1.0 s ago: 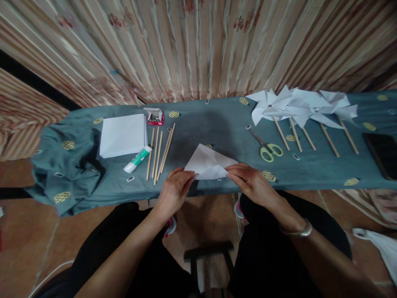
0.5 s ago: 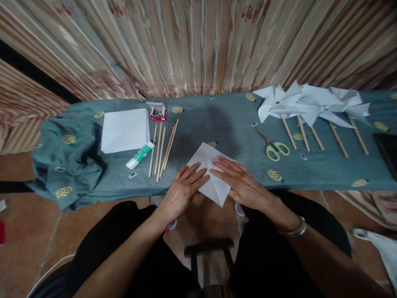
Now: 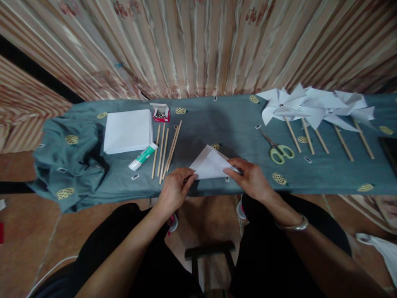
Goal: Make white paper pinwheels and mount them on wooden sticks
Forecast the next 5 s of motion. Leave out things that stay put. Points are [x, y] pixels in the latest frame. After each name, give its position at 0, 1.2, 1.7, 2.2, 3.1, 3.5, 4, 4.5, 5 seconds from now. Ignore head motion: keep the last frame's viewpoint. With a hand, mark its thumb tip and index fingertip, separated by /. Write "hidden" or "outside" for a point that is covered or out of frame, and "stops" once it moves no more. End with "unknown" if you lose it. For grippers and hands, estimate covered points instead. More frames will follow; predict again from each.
white square paper sheet: [210, 165] [207, 160] [207, 160] [207, 160] [208, 160] [212, 161] [212, 164] [214, 160] [216, 179]
left hand: [195, 175]/[197, 177] [217, 190]/[217, 168] [216, 191]/[217, 168] [216, 191]/[217, 168] [214, 191]/[215, 169] [200, 192]/[204, 171] [189, 190]/[187, 167] [190, 176]/[196, 159] [199, 168]/[195, 154]
right hand: [225, 169]/[223, 170] [223, 158]/[224, 161] [223, 157]/[224, 161] [223, 158]/[224, 161] [218, 166]/[222, 150] [237, 168]/[241, 152] [238, 171]/[236, 161] [242, 168]/[238, 170] [235, 176]/[235, 176]

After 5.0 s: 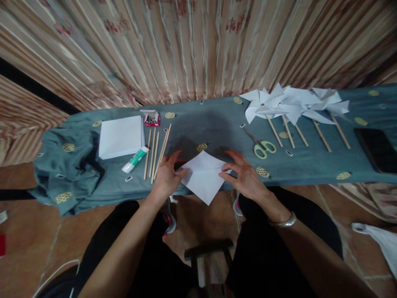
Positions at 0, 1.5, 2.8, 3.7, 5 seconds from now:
white square paper sheet: [204, 176] [196, 111] [151, 117] [176, 118] [178, 117]
green-handled scissors: [259, 144] [236, 161] [207, 172] [204, 167] [203, 167]
left hand: [187, 167]/[184, 154] [193, 137]/[189, 133] [169, 135]/[159, 124] [188, 139]/[178, 128] [188, 142]/[183, 139]
right hand: [221, 173]/[222, 173] [240, 169]/[237, 163] [205, 181]/[201, 170] [203, 177]/[195, 168] [202, 177]/[195, 168]

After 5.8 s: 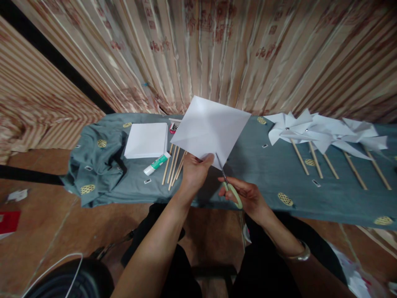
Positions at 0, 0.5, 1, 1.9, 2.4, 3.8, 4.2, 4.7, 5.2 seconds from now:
white square paper sheet: [210, 129] [212, 130] [214, 133] [219, 137] [221, 138] [225, 140] [224, 141] [203, 135] [235, 168]
green-handled scissors: [226, 182] [227, 182] [228, 180] [229, 178] [231, 177] [233, 175] [233, 175] [244, 188] [270, 161]
left hand: [214, 155]/[211, 152] [216, 155]/[212, 151] [218, 157]/[214, 157] [221, 161]/[219, 162] [224, 162]/[220, 164] [226, 166]/[223, 166] [226, 166]/[222, 166] [208, 158]/[205, 153] [224, 179]/[221, 180]
right hand: [223, 193]/[216, 181] [221, 193]/[217, 180] [221, 192]/[217, 179] [223, 189]/[221, 180] [225, 186]/[222, 183] [225, 185]/[227, 185] [225, 186]/[224, 185] [243, 199]/[235, 190] [259, 171]/[257, 163]

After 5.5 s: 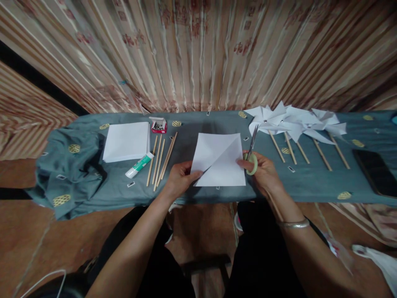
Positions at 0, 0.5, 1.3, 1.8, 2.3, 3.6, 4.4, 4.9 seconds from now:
white square paper sheet: [219, 160] [229, 139] [180, 133] [185, 132] [188, 133] stops
green-handled scissors: [251, 152] [261, 145] [216, 176] [212, 176] stops
left hand: [205, 173]/[203, 170] [210, 167]/[207, 163] [170, 141]/[167, 134] [176, 141]/[174, 135] [178, 142]/[177, 135] [177, 141]/[171, 132] stops
right hand: [235, 163]/[241, 155] [244, 148]/[249, 148] [217, 182]/[206, 180] [212, 185]/[203, 183] [211, 186]/[204, 184] [208, 191]/[203, 185] stops

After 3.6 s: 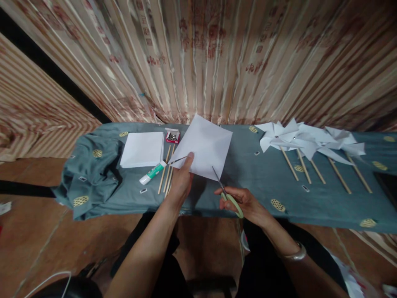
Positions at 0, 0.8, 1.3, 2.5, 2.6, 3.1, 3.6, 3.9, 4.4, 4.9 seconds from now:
white square paper sheet: [205, 147] [204, 147] [205, 147] [211, 152] [211, 152] [212, 153] [214, 154] stops
left hand: [192, 153]/[187, 143] [192, 153]/[187, 144] [193, 152]/[187, 144] [201, 156]/[194, 149] [201, 155]/[195, 148] [203, 157]/[197, 149] [204, 157]/[198, 151] stops

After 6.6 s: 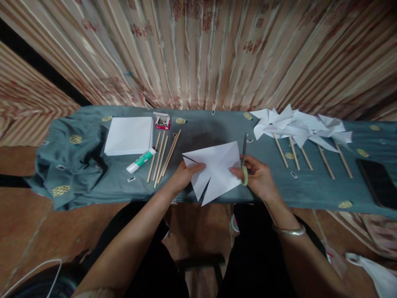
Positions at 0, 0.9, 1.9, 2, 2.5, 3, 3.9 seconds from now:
white square paper sheet: [215, 169] [210, 147] [189, 136] [190, 136] [192, 137] [190, 136] [195, 138]
green-handled scissors: [244, 163] [237, 155] [215, 178] stops
right hand: [230, 170]/[233, 160] [221, 158]/[226, 155] [206, 189]/[210, 190] [206, 189]/[209, 190] [206, 190]/[209, 190] [207, 194]/[208, 187] [205, 193]/[209, 186]

